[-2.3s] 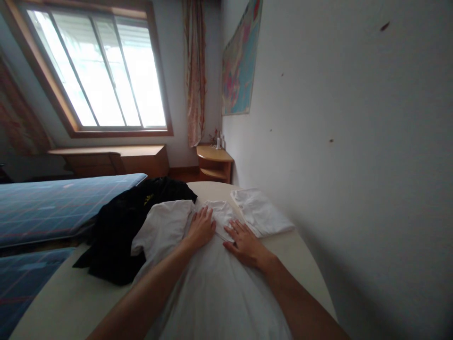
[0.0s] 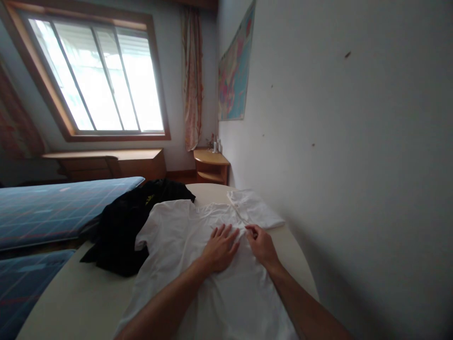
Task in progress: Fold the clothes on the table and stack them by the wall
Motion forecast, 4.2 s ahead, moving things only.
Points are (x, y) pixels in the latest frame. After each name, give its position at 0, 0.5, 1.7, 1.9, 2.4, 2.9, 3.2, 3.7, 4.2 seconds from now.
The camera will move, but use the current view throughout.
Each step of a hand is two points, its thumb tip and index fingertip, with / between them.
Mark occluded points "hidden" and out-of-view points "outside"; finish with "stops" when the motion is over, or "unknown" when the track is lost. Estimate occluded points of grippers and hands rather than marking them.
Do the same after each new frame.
white T-shirt: (211, 274) (210, 267) (195, 269) (190, 270) (192, 262) (192, 254) (192, 254) (193, 251) (184, 254)
left hand: (239, 243)/(239, 231) (230, 217)/(227, 210) (210, 210)/(207, 206) (202, 219)/(206, 211) (210, 211)/(213, 204) (212, 202)/(213, 203) (213, 204)/(212, 202) (216, 201)/(214, 198) (203, 206)/(201, 202)
right hand: (249, 230)/(245, 229) (232, 242)/(224, 242) (217, 271)/(208, 254) (207, 284)/(199, 264) (204, 284)/(195, 278) (201, 291)/(193, 270) (199, 292)/(192, 276) (199, 295)/(193, 272) (197, 284)/(192, 264)

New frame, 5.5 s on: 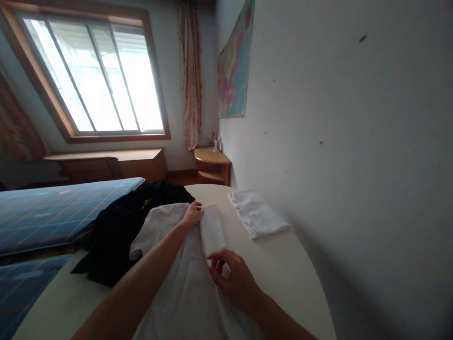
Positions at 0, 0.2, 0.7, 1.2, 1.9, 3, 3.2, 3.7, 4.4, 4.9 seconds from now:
white T-shirt: (188, 269) (187, 269) (190, 273) (197, 274) (195, 259) (218, 283) (220, 284) (219, 286) (215, 293) (213, 290)
left hand: (206, 208)/(203, 206) (204, 209)/(202, 205) (206, 233)/(210, 224) (207, 243)/(211, 230) (226, 303)/(228, 267) (214, 264)/(213, 243) (213, 261)/(212, 241) (214, 264)/(225, 255) (215, 269)/(223, 266) (220, 285)/(225, 283)
right hand: (211, 272)/(205, 264) (208, 280)/(199, 272) (202, 295)/(199, 265) (208, 232)/(205, 223) (209, 222)/(210, 214) (254, 275)/(254, 272) (264, 282)/(261, 272) (276, 297)/(274, 294) outside (251, 309)/(245, 304)

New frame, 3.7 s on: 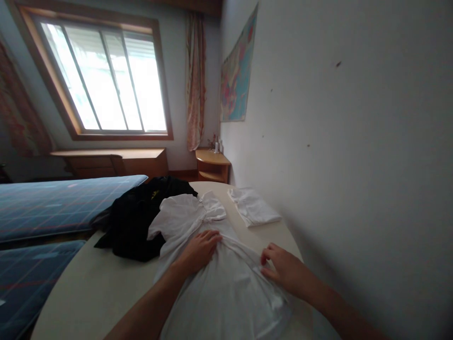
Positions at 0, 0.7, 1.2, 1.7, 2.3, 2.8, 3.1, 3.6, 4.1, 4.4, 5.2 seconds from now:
white T-shirt: (219, 262) (216, 263) (214, 261) (206, 260) (206, 259) (203, 255) (204, 258) stops
left hand: (214, 245)/(224, 239) (215, 248)/(222, 246) (219, 258)/(224, 257) outside (232, 334)/(243, 332) (230, 292)/(230, 281) (237, 317)/(249, 313) outside outside/(273, 338) outside outside
right hand: (265, 269)/(264, 267) (256, 305)/(248, 298) (245, 273)/(240, 270) (240, 255)/(235, 250) (241, 255)/(238, 250) (260, 335)/(256, 295) (292, 332)/(268, 304) (271, 303)/(278, 314) (218, 251)/(223, 247) (214, 240)/(217, 239) (221, 251)/(227, 255)

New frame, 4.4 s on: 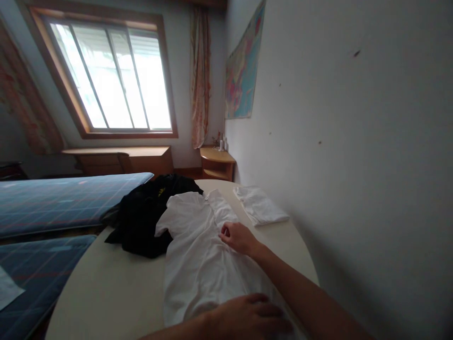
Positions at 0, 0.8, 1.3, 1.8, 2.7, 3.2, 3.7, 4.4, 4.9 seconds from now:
white T-shirt: (212, 257) (213, 259) (214, 259) (214, 257) (212, 251) stops
left hand: outside outside outside outside/(302, 335) (251, 328)/(258, 283) (250, 308)/(258, 291) unknown
right hand: (220, 239)/(224, 238) (228, 249)/(234, 254) (225, 240)/(225, 242) (233, 228)/(228, 225) (219, 215)/(219, 210) (216, 210)/(221, 205) (215, 205)/(221, 198) (217, 207)/(223, 199) (204, 206)/(200, 200)

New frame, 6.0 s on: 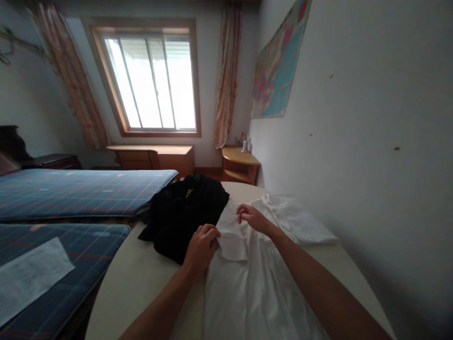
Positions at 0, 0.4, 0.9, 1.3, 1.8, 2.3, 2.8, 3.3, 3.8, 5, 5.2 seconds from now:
left hand: (213, 240)/(221, 237) (211, 239)/(218, 235) (206, 235)/(214, 230) (210, 229)/(212, 228) (210, 231)/(211, 222) (206, 227)/(208, 218) (206, 231)/(209, 218) (205, 230)/(208, 218) (205, 228)/(209, 216) (220, 239)/(226, 227) (222, 245)/(223, 226)
right hand: (242, 218)/(237, 215) (234, 218)/(233, 212) (221, 199)/(218, 193) (219, 205)/(212, 195) (220, 216)/(221, 215) (228, 224)/(230, 218) (241, 229)/(242, 216) (249, 263)/(251, 232) (240, 290)/(238, 244) (217, 207)/(219, 206) (221, 201)/(222, 202)

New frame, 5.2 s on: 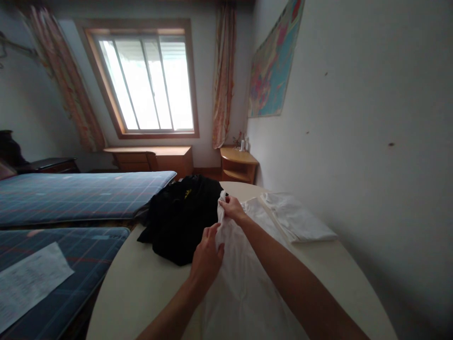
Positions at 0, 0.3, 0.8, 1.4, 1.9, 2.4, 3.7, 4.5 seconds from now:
white T-shirt: (246, 266) (253, 268) (262, 268) (265, 265) (256, 259) (256, 259) (259, 256) (261, 259)
left hand: (221, 244)/(222, 226) (234, 263)/(237, 238) (246, 273)/(259, 260) (257, 284)/(254, 258) (244, 285)/(242, 266) (238, 278)/(239, 267) (233, 256)/(234, 254) (232, 319)/(235, 281)
right hand: (219, 201)/(220, 202) (228, 201)/(226, 202) (237, 205)/(236, 201) (236, 220)/(236, 212) (237, 208)/(241, 202) (234, 212)/(236, 205) (238, 322)/(223, 274) (261, 302)/(246, 282)

